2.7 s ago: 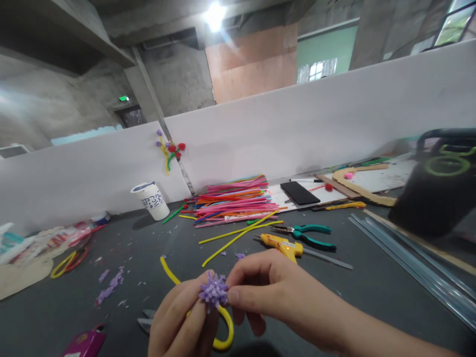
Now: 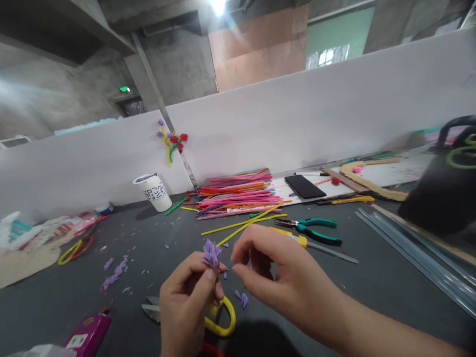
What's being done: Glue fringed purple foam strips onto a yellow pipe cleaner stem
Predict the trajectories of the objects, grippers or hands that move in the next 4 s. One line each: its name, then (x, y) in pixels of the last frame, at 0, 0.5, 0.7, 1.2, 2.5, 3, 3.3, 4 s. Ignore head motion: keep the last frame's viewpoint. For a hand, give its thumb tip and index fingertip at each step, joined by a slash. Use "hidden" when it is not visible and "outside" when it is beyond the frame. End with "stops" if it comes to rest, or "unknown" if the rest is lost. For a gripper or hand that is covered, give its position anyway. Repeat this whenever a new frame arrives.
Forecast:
purple foam flower on yellow pipe cleaner stem: (212, 256) (223, 261) (224, 260) (224, 262) (208, 260) (204, 251) (202, 248) (216, 254)
yellow hot glue gun: (292, 238) (292, 238) (292, 238) (292, 238) (292, 238) (292, 238) (283, 240) (276, 223)
left hand: (216, 268)/(218, 281) (228, 272)/(222, 288) (228, 272)/(223, 290) (224, 270)/(227, 288) (205, 268)/(208, 280) (199, 258)/(203, 269) (201, 257)/(200, 270) (215, 261)/(213, 279)
right hand: (237, 267)/(235, 272) (231, 261)/(227, 266) (234, 261)/(232, 270) (234, 265)/(231, 271) (228, 269)/(230, 271) (236, 258)/(237, 262) (281, 251)/(294, 263) (271, 254)/(273, 247)

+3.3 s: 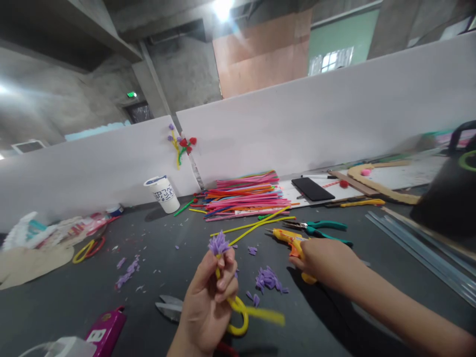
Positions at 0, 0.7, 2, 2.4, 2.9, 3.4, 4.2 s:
purple foam flower on yellow pipe cleaner stem: (219, 247) (233, 253) (271, 271) stops
yellow hot glue gun: (294, 242) (290, 224) (290, 230) (286, 232) stops
left hand: (219, 256)/(218, 268) (233, 260)/(231, 277) (272, 275)/(265, 282) (268, 270)/(263, 284) stops
right hand: (292, 253)/(305, 265) (286, 254)/(286, 248) (274, 261)/(275, 253) (275, 267)/(274, 257) (276, 266)/(273, 256) stops

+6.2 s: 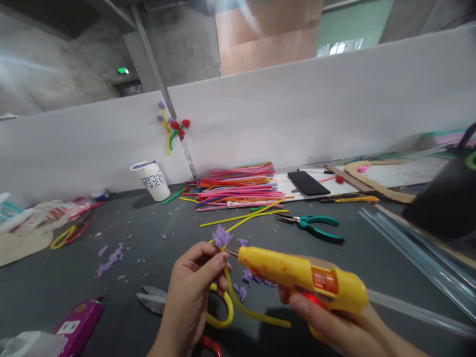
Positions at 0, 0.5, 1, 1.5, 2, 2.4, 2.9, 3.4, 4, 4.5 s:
purple foam flower on yellow pipe cleaner stem: (222, 239) (222, 240) (223, 240) (222, 240) (216, 236) (221, 237) (231, 243) (235, 245) (253, 259) (254, 260)
yellow hot glue gun: (309, 279) (307, 277) (305, 275) (305, 275) (298, 245) (295, 246) (300, 239) stops
left hand: (229, 252)/(222, 259) (231, 254)/(222, 260) (232, 254)/(224, 261) (231, 253)/(223, 261) (225, 248)/(217, 255) (228, 247)/(223, 254) (236, 254)/(230, 260) (242, 255)/(237, 262) (261, 270)/(253, 278) (262, 272)/(254, 281)
right hand: (286, 297)/(267, 277) (283, 294)/(261, 267) (280, 289)/(259, 266) (279, 289)/(257, 269) (279, 258)/(270, 254) (296, 256)/(293, 247) (250, 297)/(248, 301) (253, 280)/(247, 284) (267, 262)/(264, 266) (265, 259)/(264, 267)

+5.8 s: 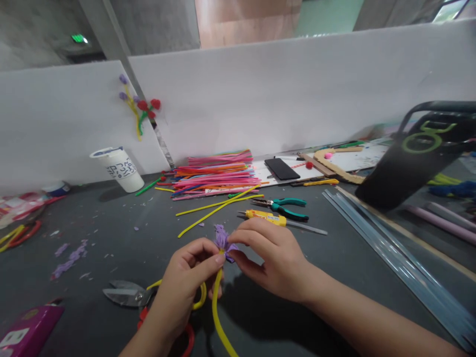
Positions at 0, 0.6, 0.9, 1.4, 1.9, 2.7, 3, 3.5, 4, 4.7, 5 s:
purple foam flower on yellow pipe cleaner stem: (222, 243) (222, 244) (222, 245) (222, 244) (222, 244) (213, 267) (214, 276) (213, 277) (215, 279) stops
left hand: (228, 255)/(219, 263) (225, 252)/(218, 264) (226, 256)/(219, 269) (227, 256)/(221, 266) (223, 257)/(221, 269) (201, 276)/(213, 278) (201, 287)/(208, 282) (202, 286)/(205, 282) (204, 286)/(208, 286) (204, 288)/(210, 288) (206, 284)/(210, 284)
right hand: (234, 250)/(228, 245) (231, 249)/(231, 254) (231, 245)/(233, 252) (231, 248)/(228, 251) (232, 249)/(228, 252) (227, 276)/(226, 276) (227, 269)/(229, 278) (227, 279)/(228, 279) (227, 279)/(230, 280) (231, 279)/(229, 279) (230, 278)/(230, 278)

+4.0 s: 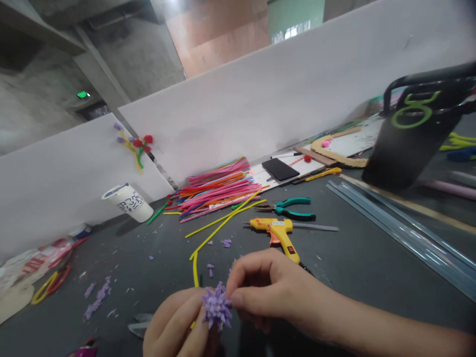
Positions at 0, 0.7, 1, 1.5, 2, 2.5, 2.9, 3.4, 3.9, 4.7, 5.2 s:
purple foam flower on yellow pipe cleaner stem: (217, 306) (219, 308) (220, 308) (220, 309) (213, 303) (197, 310) (185, 301) (185, 259) (190, 258) stops
yellow hot glue gun: (277, 229) (277, 229) (277, 229) (277, 229) (277, 229) (269, 230) (244, 212) (261, 266) (259, 280) (263, 281) (261, 284)
left hand: (211, 314)/(214, 314) (209, 316)/(215, 316) (212, 312)/(215, 311) (213, 314)/(217, 317) (199, 314)/(203, 310) (188, 319)/(192, 315) (183, 307)/(181, 310) (189, 271)/(189, 278) (195, 268)/(194, 274) stops
right hand: (223, 307)/(230, 306) (228, 306)/(229, 305) (228, 304)/(230, 304) (227, 304)/(230, 304) (254, 234)/(266, 242) (269, 241)/(283, 245) (252, 233)/(251, 234) (243, 295)/(246, 292) (233, 299)/(245, 311) (234, 295)/(254, 309) (234, 297)/(260, 305)

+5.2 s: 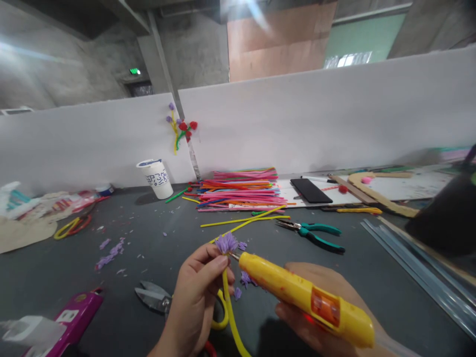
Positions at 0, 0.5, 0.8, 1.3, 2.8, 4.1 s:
purple foam flower on yellow pipe cleaner stem: (226, 245) (216, 238) (214, 235) (216, 237) (248, 257) (255, 268)
yellow hot glue gun: (306, 296) (300, 278) (280, 246) (291, 233) (281, 240) (281, 240)
left hand: (231, 256)/(226, 261) (220, 249)/(216, 257) (219, 245)/(215, 251) (221, 246)/(217, 252) (252, 267)/(247, 276) (262, 279)/(254, 285)
right hand: (267, 298)/(295, 317) (271, 287)/(275, 292) (282, 269)/(273, 259) (286, 252)/(286, 248) (268, 271)/(264, 270) (266, 268)/(263, 272)

